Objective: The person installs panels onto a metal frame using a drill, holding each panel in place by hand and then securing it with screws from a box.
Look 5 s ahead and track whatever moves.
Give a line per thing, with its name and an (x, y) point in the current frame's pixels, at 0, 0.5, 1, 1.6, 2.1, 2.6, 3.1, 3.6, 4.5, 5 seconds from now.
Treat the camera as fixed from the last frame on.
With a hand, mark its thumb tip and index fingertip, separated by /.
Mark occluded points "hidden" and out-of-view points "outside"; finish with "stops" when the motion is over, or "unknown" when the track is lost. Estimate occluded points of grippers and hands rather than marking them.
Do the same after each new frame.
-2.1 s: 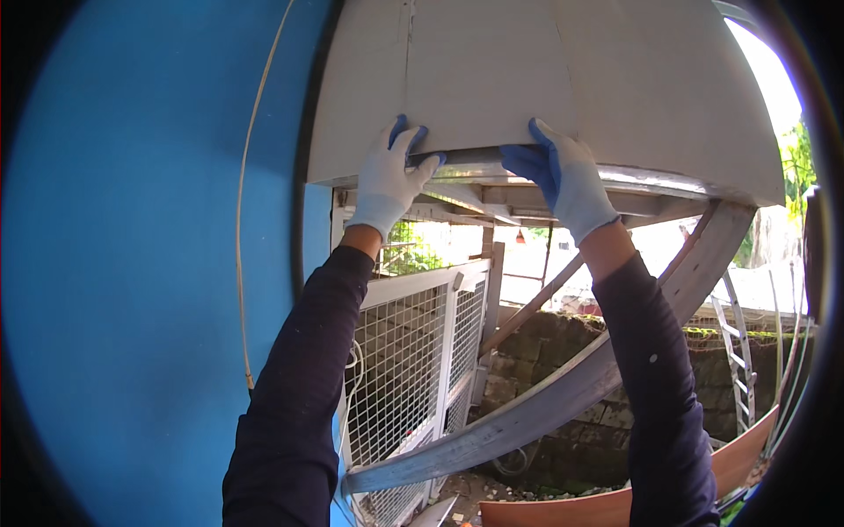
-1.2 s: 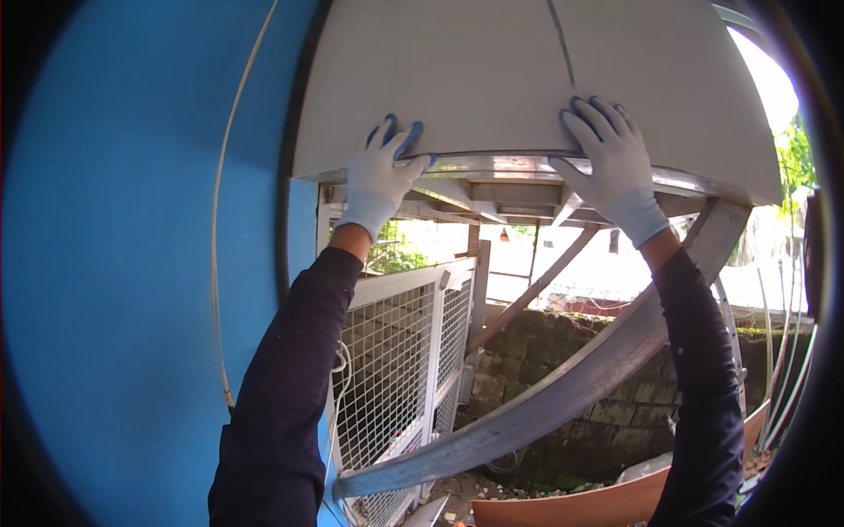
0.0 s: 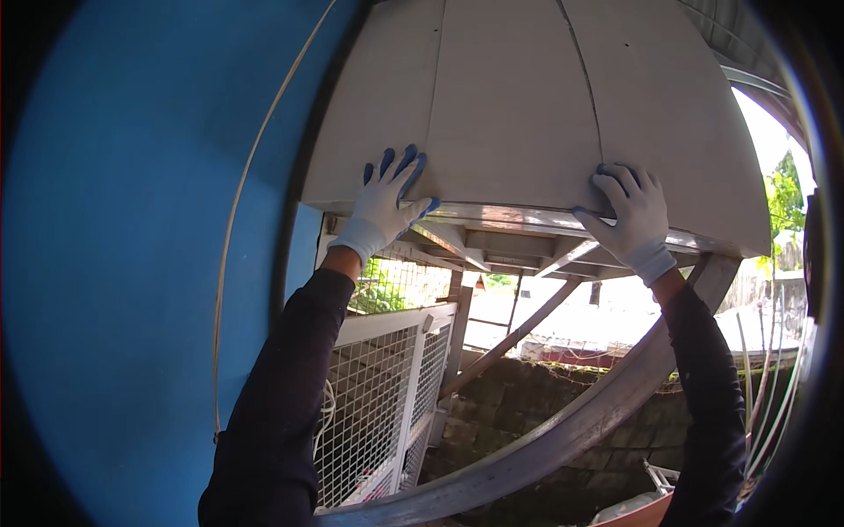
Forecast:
grey rectangular panel: (512, 87) (500, 86) (508, 80) (504, 79) (509, 105) (513, 92) (510, 78) (523, 32) outside (507, 19)
left hand: (430, 203)/(417, 155) (437, 201)/(425, 156) (441, 202)/(432, 159) (438, 202)/(428, 158) (430, 207)/(418, 155) (420, 207)/(414, 158) (418, 207)/(415, 174) (375, 131)/(372, 103) unknown
right hand: (584, 210)/(602, 181) (436, 100)/(432, 61) (431, 93)/(443, 67) (456, 137)/(465, 94) (578, 228)/(603, 160) (588, 221)/(611, 169) (590, 217)/(595, 178) (616, 110)/(607, 77) unknown

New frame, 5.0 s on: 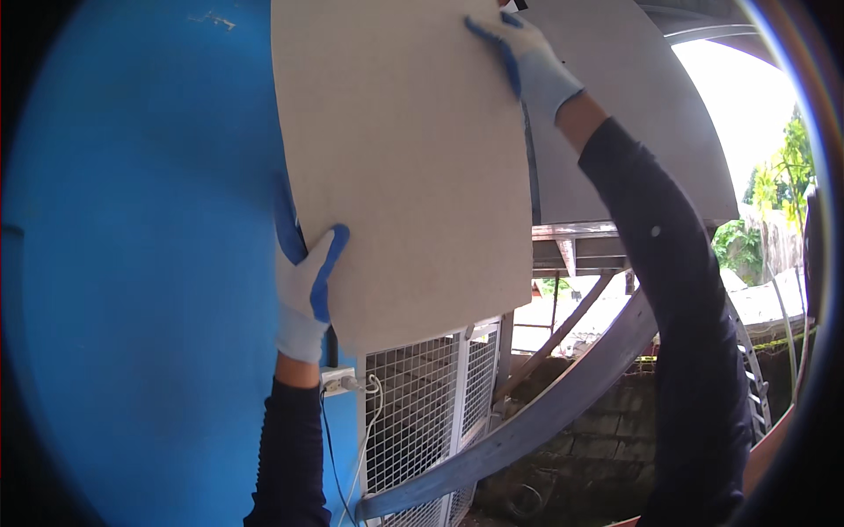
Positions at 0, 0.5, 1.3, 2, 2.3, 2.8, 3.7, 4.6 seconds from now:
grey rectangular panel: (402, 152) (417, 127) (457, 115) (466, 124) (467, 128) (475, 136) stops
left hand: (342, 229)/(302, 179) (434, 142)/(408, 93) (491, 194)/(473, 161) (436, 228)/(418, 205) (441, 228)/(416, 205) (447, 226)/(421, 205) (429, 237)/(411, 217) (425, 238)/(414, 219)
right hand: (474, 16)/(468, 17) (439, 314)/(477, 246) (487, 212)/(480, 211) (502, 199)/(489, 205) (503, 197)/(491, 203) (509, 192)/(497, 202) (536, 223)/(543, 194) (421, 210)/(416, 188)

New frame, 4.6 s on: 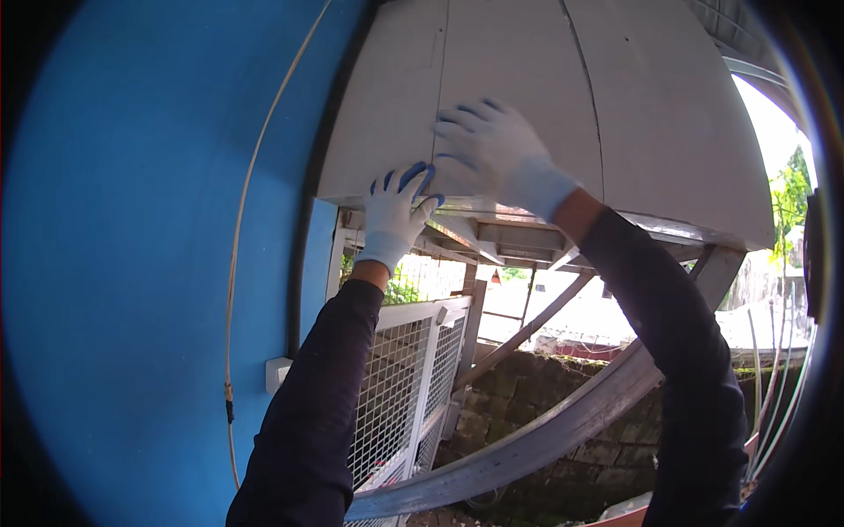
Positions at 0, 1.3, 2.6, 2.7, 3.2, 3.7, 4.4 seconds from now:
grey rectangular panel: (517, 82) (505, 85) (498, 80) (494, 83) (481, 89) (473, 101) (471, 104)
left hand: (435, 201)/(424, 174) (443, 202)/(433, 173) (446, 201)/(434, 171) (446, 200)/(434, 170) (452, 198)/(441, 166) stops
right hand: (448, 159)/(444, 128) (361, 99)/(365, 76) (504, 203)/(494, 154) (506, 202)/(495, 155) (521, 196)/(503, 150) (529, 191)/(512, 148) (526, 191)/(509, 148)

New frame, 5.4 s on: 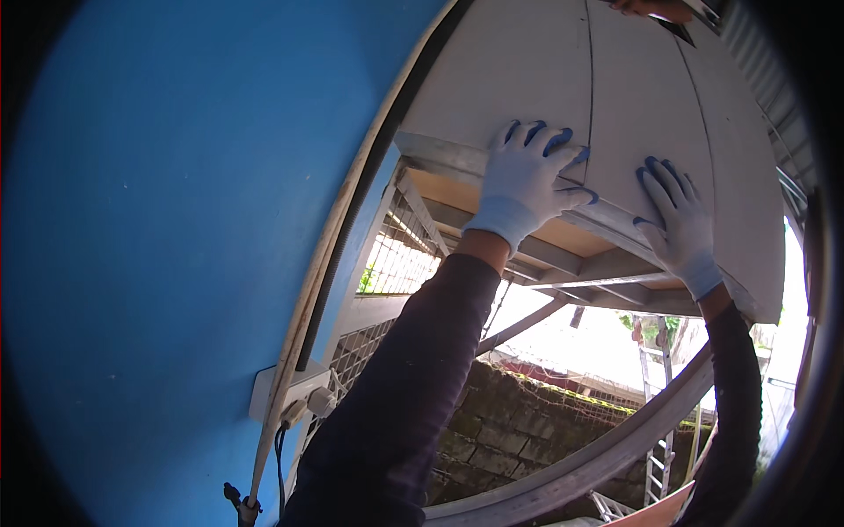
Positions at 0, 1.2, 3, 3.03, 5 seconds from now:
grey rectangular panel: (646, 105) (662, 122) (646, 139) (650, 140) hidden
left hand: (586, 200)/(575, 151) (556, 200)/(569, 154) (507, 172)/(497, 179) (512, 165)/(504, 172) unknown
right hand: (643, 219)/(649, 170) (590, 242)/(590, 196) (603, 199)/(618, 151) (605, 198)/(619, 151) unknown

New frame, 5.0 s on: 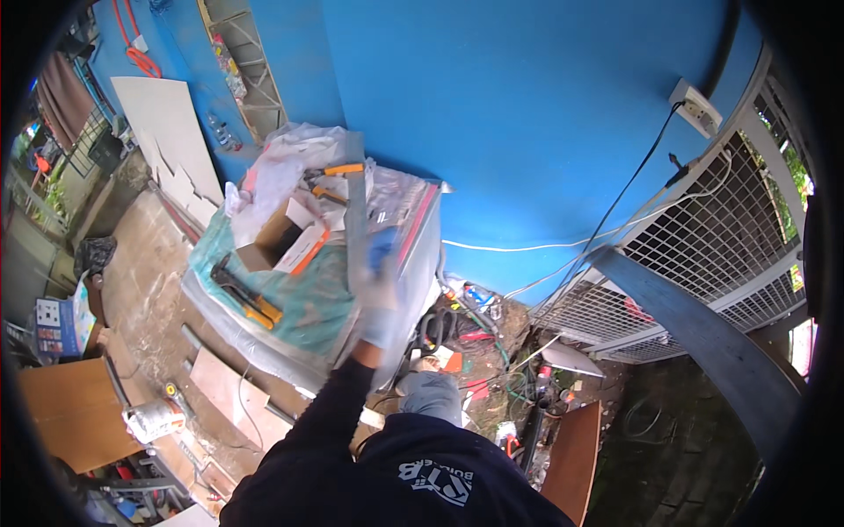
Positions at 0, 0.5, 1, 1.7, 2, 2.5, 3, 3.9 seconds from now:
left hand: (393, 256)/(392, 236) (288, 263)/(275, 247) (279, 260)/(234, 255) unknown

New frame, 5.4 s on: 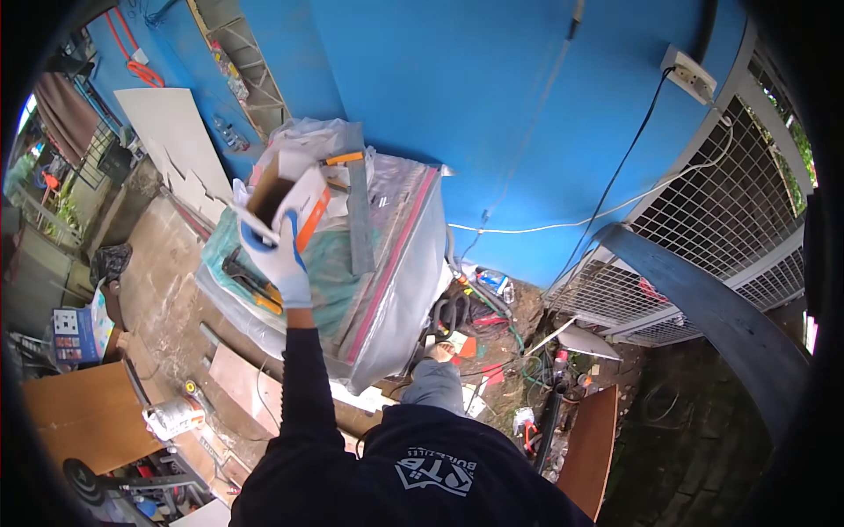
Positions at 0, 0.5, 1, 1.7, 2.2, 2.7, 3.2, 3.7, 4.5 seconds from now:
white and orange screw box: (283, 202) (285, 255) (287, 261) hidden hidden hidden hidden hidden hidden
left hand: (285, 214)/(244, 214) (295, 266)/(252, 268) (496, 194)/(503, 143) unknown

